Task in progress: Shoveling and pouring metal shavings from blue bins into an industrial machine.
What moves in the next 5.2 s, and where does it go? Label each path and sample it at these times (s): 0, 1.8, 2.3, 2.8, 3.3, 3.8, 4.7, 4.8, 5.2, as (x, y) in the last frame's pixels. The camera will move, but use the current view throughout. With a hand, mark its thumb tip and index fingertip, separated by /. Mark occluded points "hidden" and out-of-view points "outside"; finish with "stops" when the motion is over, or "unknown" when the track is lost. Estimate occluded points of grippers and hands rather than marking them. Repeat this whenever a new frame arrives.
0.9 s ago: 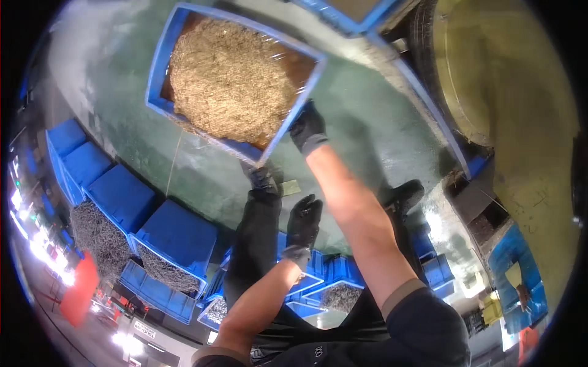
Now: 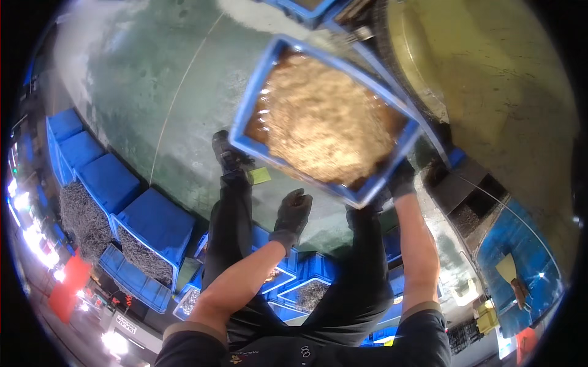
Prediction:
blue bin of brass shavings: (326, 121) (331, 163) (337, 168) (345, 121) (361, 178) (384, 191) stops
left hand: (289, 204)/(283, 199) (245, 69)/(248, 81) (256, 111)/(268, 78) (250, 39)/(251, 26) (288, 43)/(302, 43) (237, 5)/(259, 25) unknown
right hand: (359, 162)/(367, 147) (262, 236)/(249, 205) (260, 242)/(266, 218) (275, 198)/(278, 199) (301, 232)/(297, 204) (323, 299)/(316, 278) unknown

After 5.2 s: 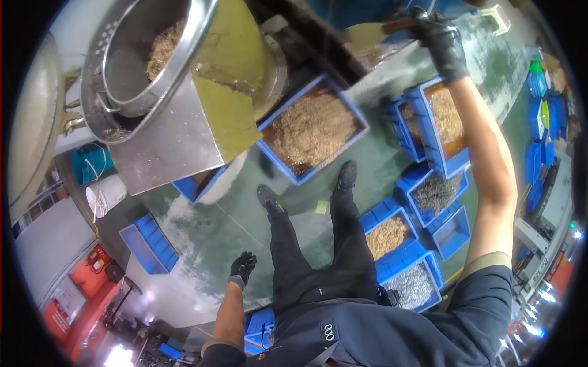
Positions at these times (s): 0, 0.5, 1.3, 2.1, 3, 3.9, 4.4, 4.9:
wooden-handled hand scraper: (381, 32) (382, 131) (357, 153) (341, 166) (367, 144) (404, 29) (413, 31) hidden
left hand: (248, 253)/(252, 250) (245, 257)/(250, 258) (230, 256)/(236, 256) (223, 256)/(230, 257) (242, 253)/(248, 253) (278, 258)/(281, 254) (279, 269)/(284, 264) (270, 287)/(275, 283)
right hand: (418, 22)/(414, 27) (394, 136)/(394, 135) (366, 164)/(368, 160) (346, 178)/(348, 177) (369, 146)/(371, 141) (414, 9)/(412, 27) (401, 23)/(399, 34) (402, 186)/(402, 175)

